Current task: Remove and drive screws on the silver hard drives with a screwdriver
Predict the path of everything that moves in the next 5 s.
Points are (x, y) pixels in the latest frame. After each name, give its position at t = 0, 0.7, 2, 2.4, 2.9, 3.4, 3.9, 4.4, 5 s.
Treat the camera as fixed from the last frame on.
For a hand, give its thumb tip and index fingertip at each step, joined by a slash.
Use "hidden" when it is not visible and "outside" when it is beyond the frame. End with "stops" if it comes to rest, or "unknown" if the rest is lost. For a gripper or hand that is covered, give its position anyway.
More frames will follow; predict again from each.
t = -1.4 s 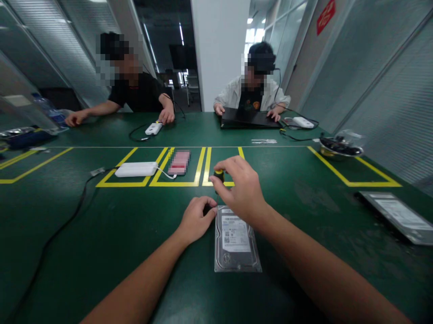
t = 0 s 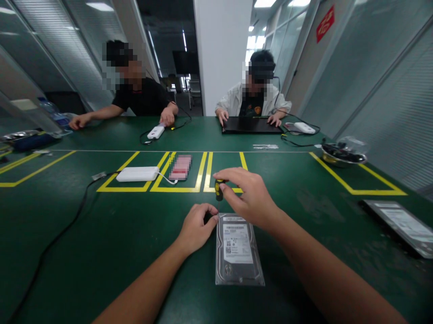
right hand: (221, 185)/(214, 181) (218, 187)/(214, 181) (221, 187)/(210, 182) (216, 188)/(215, 182) (216, 188)/(214, 182) (218, 187)/(212, 181) (219, 187)/(214, 181) (222, 186)/(210, 181) (214, 190)/(212, 182)

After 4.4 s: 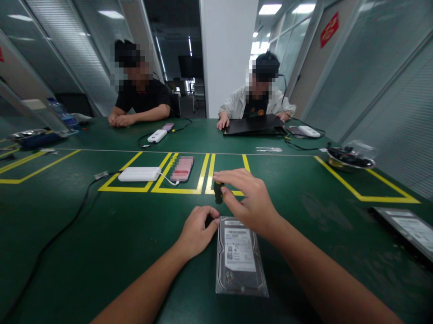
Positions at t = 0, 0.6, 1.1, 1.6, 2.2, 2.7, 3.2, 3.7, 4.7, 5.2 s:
right hand: (225, 188)/(213, 183) (216, 193)/(215, 184) (215, 191)/(223, 186) (214, 190)/(220, 187) (222, 189)/(216, 179) (217, 190)/(217, 184) (221, 190)/(216, 184) (219, 189)/(215, 181) (220, 187)/(217, 184) (218, 188)/(217, 184)

